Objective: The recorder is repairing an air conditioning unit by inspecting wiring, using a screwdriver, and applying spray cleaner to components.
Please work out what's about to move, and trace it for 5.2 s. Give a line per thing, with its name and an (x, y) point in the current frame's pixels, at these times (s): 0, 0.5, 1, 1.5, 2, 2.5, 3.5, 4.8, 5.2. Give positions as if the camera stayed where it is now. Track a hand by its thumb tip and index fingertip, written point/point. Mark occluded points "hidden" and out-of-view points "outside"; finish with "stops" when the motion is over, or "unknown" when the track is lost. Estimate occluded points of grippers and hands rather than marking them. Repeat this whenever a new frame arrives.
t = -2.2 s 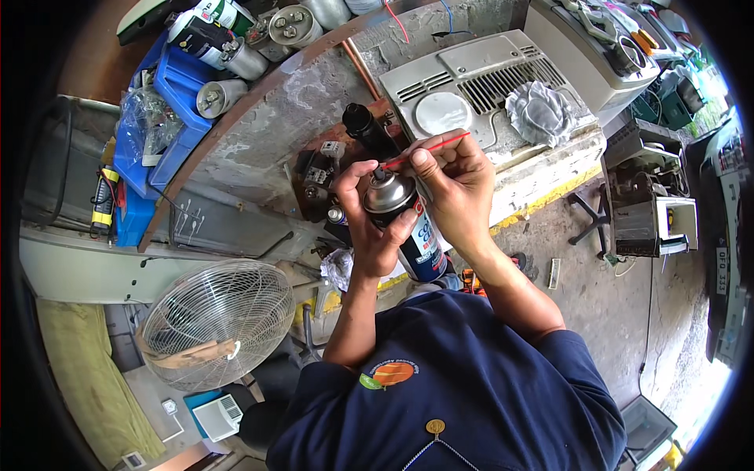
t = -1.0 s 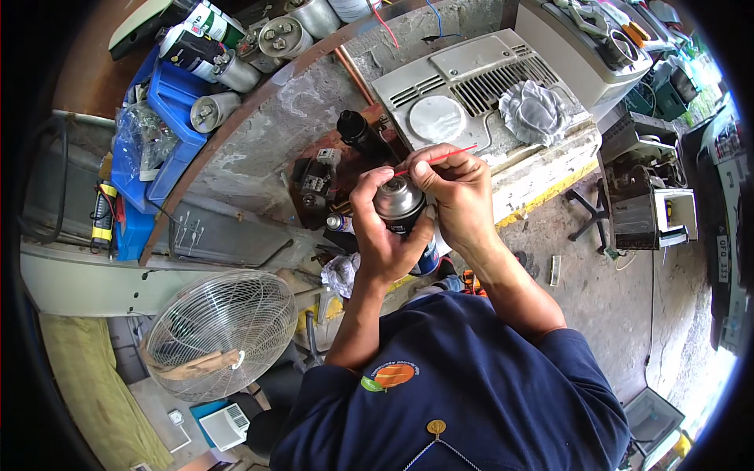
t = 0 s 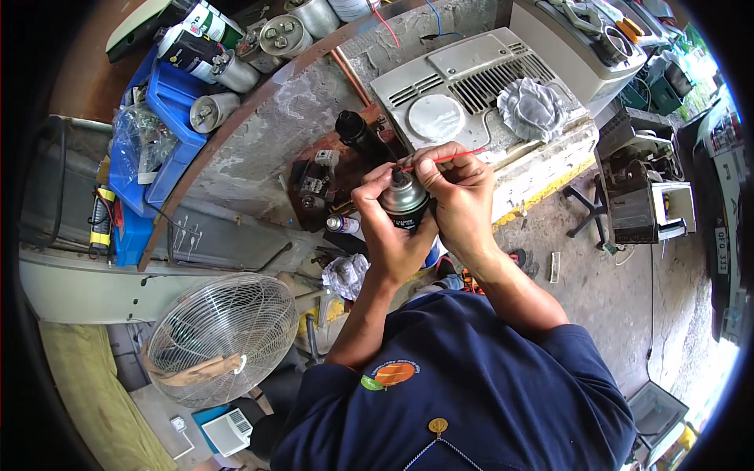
aerosol spray can with red straw: (409, 214) (414, 211) (424, 206) (342, 218) (389, 257) (392, 259) (392, 259) (646, 370) (676, 351)
crumpled white rag: (345, 277) (345, 277) (345, 277) (345, 277) (345, 277) (325, 276) (418, 283) (669, 399) (705, 368)
left hand: (435, 205)/(393, 172) (436, 207)/(405, 180) (443, 203)/(417, 176) (347, 201)/(289, 188) (406, 257)/(373, 240) (352, 265)/(345, 263) (413, 263)/(386, 247) (657, 361)/(672, 341) (681, 350)/(694, 335)
right hand: (420, 168)/(419, 165) (426, 170)/(425, 172) (434, 167)/(436, 171) (426, 209)/(421, 195) (429, 268)/(426, 258) (436, 261)/(432, 249) (477, 241)/(456, 240) (645, 365)/(646, 350) (687, 359)/(690, 341)

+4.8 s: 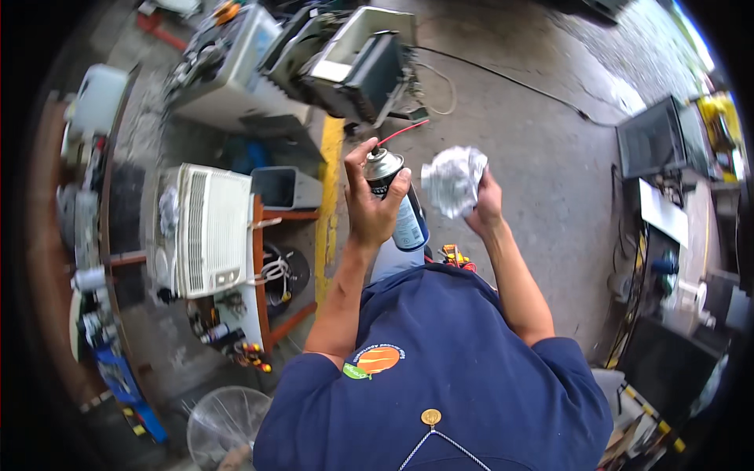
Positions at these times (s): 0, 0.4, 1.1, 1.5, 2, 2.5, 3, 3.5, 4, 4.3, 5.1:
aerosol spray can with red straw: (396, 200) (472, 111) (506, 34) (499, 35) (456, 61) (448, 86) (449, 97) (457, 90) (482, 77) (483, 79) (458, 95)
crumpled white rag: (455, 180) (523, 75) (540, 19) (510, 2) (492, 32) (426, 8) hidden hidden hidden hidden hidden
wired circuit board assembly: hidden (411, 86) (411, 86) (411, 86) (411, 86) (411, 86) (411, 86) (411, 86) (404, 95) (409, 98) (409, 109)
left hand: (401, 174)/(372, 144) (484, 98)/(474, 66) (513, 29)/(498, 9) (504, 31)/(487, 14) (461, 54)/(445, 45) (455, 86)/(439, 74) (454, 96)/(437, 89) (458, 80)/(441, 85) (401, 98)/(391, 105) (404, 98)/(400, 101) (398, 109)/(406, 111)
right hand: (482, 164)/(458, 155) (546, 80)/(521, 68) (553, 32)/(537, 27) (501, 17)/(495, 22) (496, 40)/(495, 45) (432, 1)/outside (427, 5)/(410, 1) (467, 96)/(457, 78) (478, 75)/(477, 58) (478, 74)/(478, 59) (455, 102)/(450, 86)

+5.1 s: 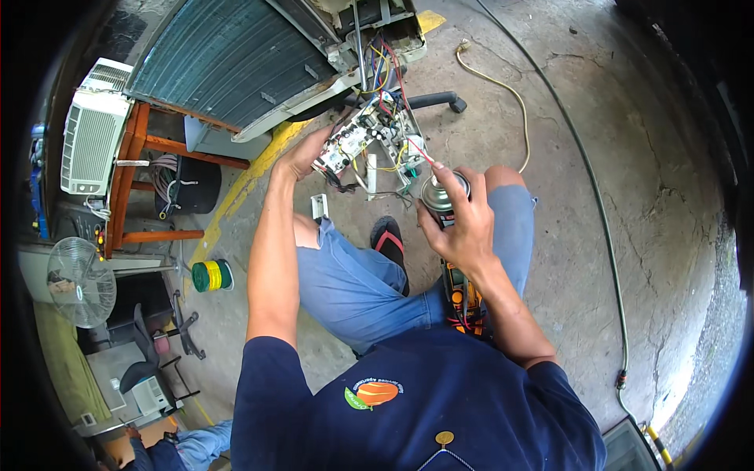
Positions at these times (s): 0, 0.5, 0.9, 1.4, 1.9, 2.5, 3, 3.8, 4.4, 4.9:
aerosol spray can with red straw: (445, 200) (449, 201) (440, 212) (435, 209) (441, 198) (450, 195) (449, 199) (465, 196) (451, 196) (434, 203)
left hand: (339, 125)/(355, 138) (345, 118)/(358, 132) (335, 115)/(349, 129) (330, 116)/(341, 128) (334, 118)/(346, 128) (337, 111)/(355, 122) (339, 113)/(359, 122) (339, 115)/(358, 122) (350, 113)/(365, 128) (355, 114)/(370, 125)
right hand: (428, 207)/(435, 167) (430, 206)/(441, 165) (427, 221)/(432, 179) (422, 222)/(425, 178) (425, 205)/(432, 165) (433, 200)/(445, 158) (434, 201)/(449, 161) (441, 196)/(464, 157) (429, 202)/(446, 159) (414, 208)/(422, 164)

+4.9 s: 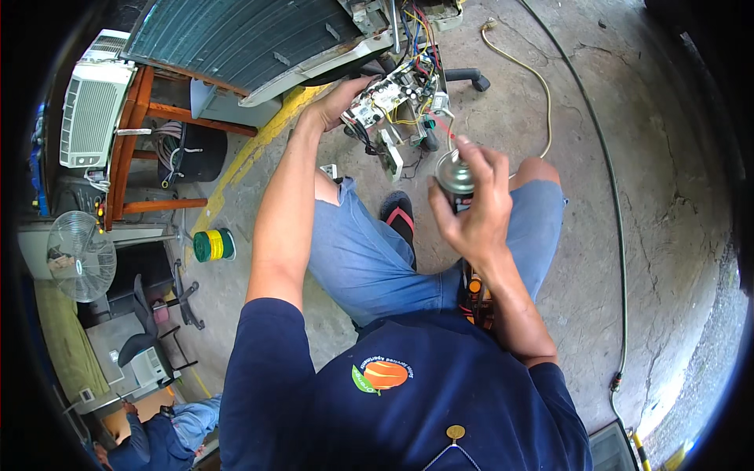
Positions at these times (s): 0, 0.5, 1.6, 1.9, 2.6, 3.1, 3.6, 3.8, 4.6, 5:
aerosol spray can with red straw: (461, 184) (436, 200) (477, 161) (502, 151) (583, 187) stops
wired circuit board assembly: (392, 98) (392, 101) (396, 104) (397, 105) (405, 106) (412, 120) (407, 115) (409, 113) (437, 117) (421, 118)
left hand: (374, 82)/(390, 95) (376, 82)/(391, 93) (374, 81)/(390, 94) (373, 79)/(390, 94) (379, 91)/(400, 103) (382, 98)/(403, 116) (385, 93)/(405, 115) (380, 92)/(404, 111) (388, 105)/(412, 119) (380, 93)/(412, 106)
right hand: (436, 186)/(452, 140) (421, 204)/(427, 158) (454, 161)/(476, 117) (485, 138)/(523, 107) (576, 180)/(601, 182) (589, 183)/(614, 188) (462, 101)/(446, 115) (465, 104)/(454, 118) (501, 107)/(495, 116) (477, 107)/(466, 120)

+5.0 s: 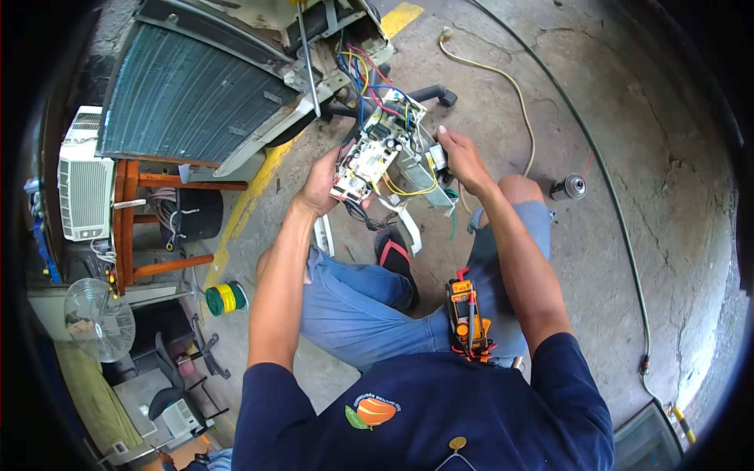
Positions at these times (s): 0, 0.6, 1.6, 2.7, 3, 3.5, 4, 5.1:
wired circuit board assembly: (384, 159) (395, 151) (384, 131) stops
left hand: (339, 143)/(374, 148) (374, 137)/(394, 148) (292, 184)/(300, 171) (278, 260)/(272, 255) (233, 279)/(227, 276) (126, 272)/(127, 270) (124, 253)/(121, 252) (156, 323)/(155, 308)
right hand: (443, 130)/(435, 146) (334, 18)/(327, 7) (512, 150)/(511, 143) (474, 152)/(469, 144) (481, 146)/(477, 141) (539, 143)/(538, 140) (567, 279)/(566, 276) (502, 154)/(493, 140)

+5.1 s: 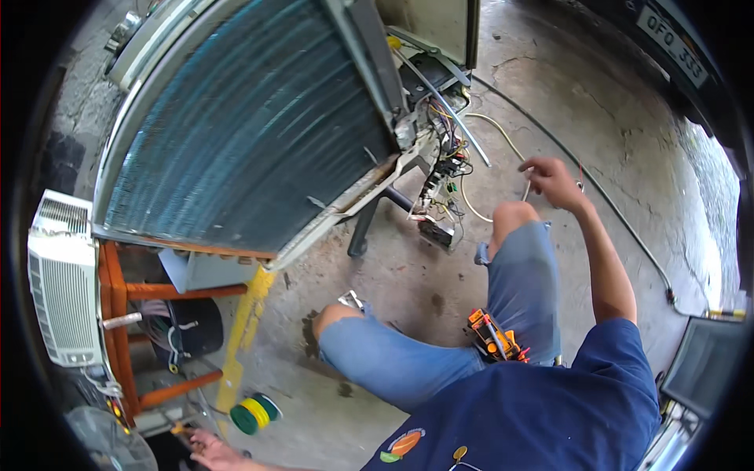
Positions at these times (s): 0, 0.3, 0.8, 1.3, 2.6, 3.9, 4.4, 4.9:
wired circuit board assembly: (441, 191) (441, 191) (441, 191) (441, 191) (457, 197) (461, 198) stops
metal file with black and orange handle: (186, 438) (343, 364) (535, 206) (539, 215) (498, 199) (532, 256) (528, 259) (526, 255)
left hand: (191, 458)/(183, 441) (324, 402)/(326, 374) (466, 298)/(457, 294) (382, 200)/(387, 210) (450, 198)/(475, 205) (460, 196)/(475, 205) stops
right hand: (534, 180)/(522, 172) (477, 299)/(452, 260) (539, 224)/(521, 195) (552, 245)/(545, 217) (489, 230)/(493, 217) (540, 282)/(543, 280) (540, 285)/(546, 287) (539, 282)/(544, 279)

